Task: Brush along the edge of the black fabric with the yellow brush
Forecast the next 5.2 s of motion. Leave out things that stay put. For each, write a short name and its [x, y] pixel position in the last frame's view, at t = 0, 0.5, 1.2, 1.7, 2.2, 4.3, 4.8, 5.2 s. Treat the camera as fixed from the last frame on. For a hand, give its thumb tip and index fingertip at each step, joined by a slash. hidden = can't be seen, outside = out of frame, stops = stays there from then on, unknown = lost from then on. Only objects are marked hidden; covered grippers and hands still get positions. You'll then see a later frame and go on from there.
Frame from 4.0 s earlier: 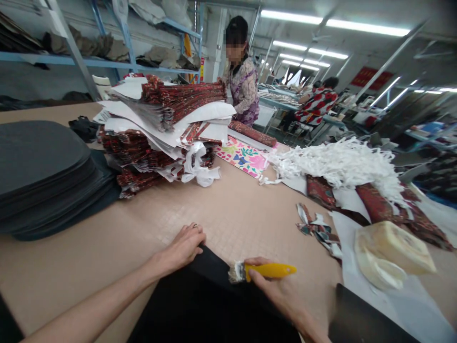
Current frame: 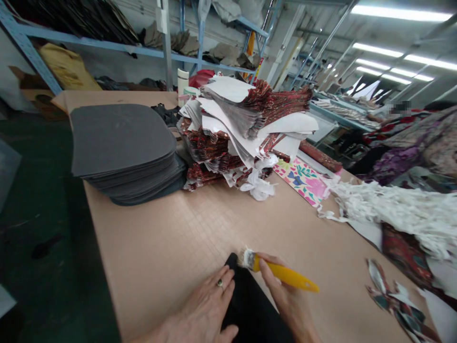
yellow-handled brush: [278, 272] outside outside [286, 282] hidden [340, 334] [278, 282] [282, 293]
black fabric piece: [251, 313] [251, 313] [251, 313] [251, 313] [246, 325] [249, 321] [246, 330] [246, 330]
left hand: [235, 338]/[237, 283] [235, 330]/[237, 284] [233, 315]/[247, 287] [234, 321]/[236, 291] [237, 270]/[242, 265] [235, 308]/[242, 289] [232, 305]/[237, 272] [231, 305]/[236, 273]
right hand: [258, 260]/[254, 258] [312, 333]/[301, 331] outside [276, 273]/[266, 266] unknown

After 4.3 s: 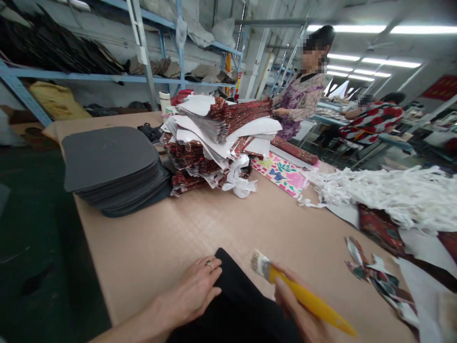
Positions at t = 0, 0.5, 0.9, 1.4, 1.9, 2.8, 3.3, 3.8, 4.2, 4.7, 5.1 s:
yellow-handled brush: [300, 293] [252, 261] [256, 270] [300, 318] [350, 338] [362, 337] [317, 328] [313, 299] [240, 255] [254, 262] [296, 309]
black fabric piece: [239, 310] [237, 319] [237, 319] [237, 319] [237, 319] [241, 325] [238, 330] [238, 314] [238, 323] stops
left hand: [218, 292]/[225, 275] [215, 290]/[220, 262] [215, 290]/[220, 263] [217, 285]/[223, 265] [225, 261]/[231, 258] [232, 251]/[228, 257] [224, 280]/[226, 286] [222, 285]/[229, 279] [214, 289]/[220, 263] [214, 288]/[221, 264] [217, 281]/[225, 265]
right hand: [282, 278]/[272, 264] [234, 253]/[231, 254] [238, 261]/[234, 261] [276, 297]/[265, 297] [320, 316]/[311, 306] [353, 328]/[341, 322] [303, 341]/[294, 316] [277, 270]/[270, 259] [229, 252]/[226, 248] [235, 256]/[231, 254] [270, 294]/[266, 290]

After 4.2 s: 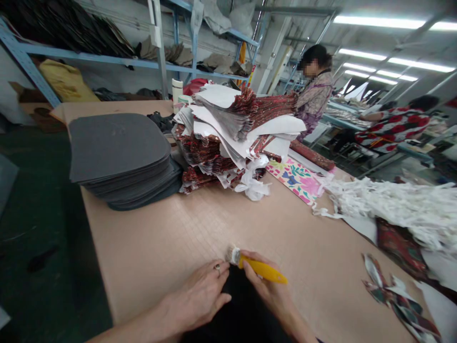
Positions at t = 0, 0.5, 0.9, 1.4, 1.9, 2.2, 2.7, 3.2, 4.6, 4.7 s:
yellow-handled brush: [257, 267] [274, 278] [324, 340] outside outside outside outside [360, 327] [298, 320] outside
black fabric piece: [241, 314] [241, 314] [241, 314] [241, 314] [241, 314] [241, 314] outside [249, 337] outside outside
left hand: [226, 300]/[232, 271] [226, 299]/[233, 272] [228, 292]/[237, 274] [233, 278]/[239, 273] [240, 267]/[246, 268] [246, 261]/[243, 267] [247, 291]/[257, 299] [243, 306]/[251, 309] [230, 302]/[234, 273] [231, 300]/[236, 275]
right hand: [245, 262]/[240, 256] [252, 269]/[247, 264] [291, 317]/[285, 310] outside/[329, 340] outside/[339, 341] outside outside [335, 305]/[315, 285] [287, 312]/[279, 306] [311, 322]/[302, 314]

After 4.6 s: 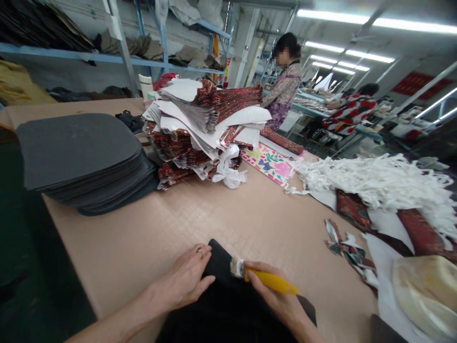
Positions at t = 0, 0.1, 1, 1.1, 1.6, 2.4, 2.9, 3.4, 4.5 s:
yellow-handled brush: [264, 278] [293, 291] [325, 295] [306, 281] [256, 263] [301, 306] [299, 307] [314, 299] [272, 281]
black fabric piece: [228, 309] [228, 309] [249, 317] [247, 316] [238, 306] [237, 319] [234, 320] [228, 303] [228, 303]
left hand: [210, 278]/[213, 254] [210, 277]/[216, 256] [218, 267]/[228, 271] [213, 270]/[226, 274] [200, 271]/[219, 265] [225, 254]/[225, 262] [222, 273]/[222, 285] [216, 274]/[221, 270] [210, 270]/[214, 260]
right hand: [255, 274]/[251, 272] [274, 278]/[269, 274] [301, 280]/[290, 272] [283, 267]/[273, 261] [240, 257]/[234, 259] [289, 308]/[281, 286] [287, 321]/[278, 289] [300, 284]/[287, 268] [254, 278]/[250, 270]

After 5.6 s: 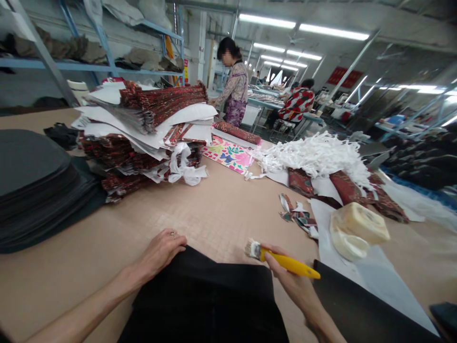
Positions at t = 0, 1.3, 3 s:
yellow-handled brush: [283, 261] [185, 237] hidden
left hand: [184, 244]/[184, 251] [166, 282]/[174, 266] [173, 281]/[178, 271]
right hand: [269, 255]/[264, 248] [173, 238]/[174, 237] unknown

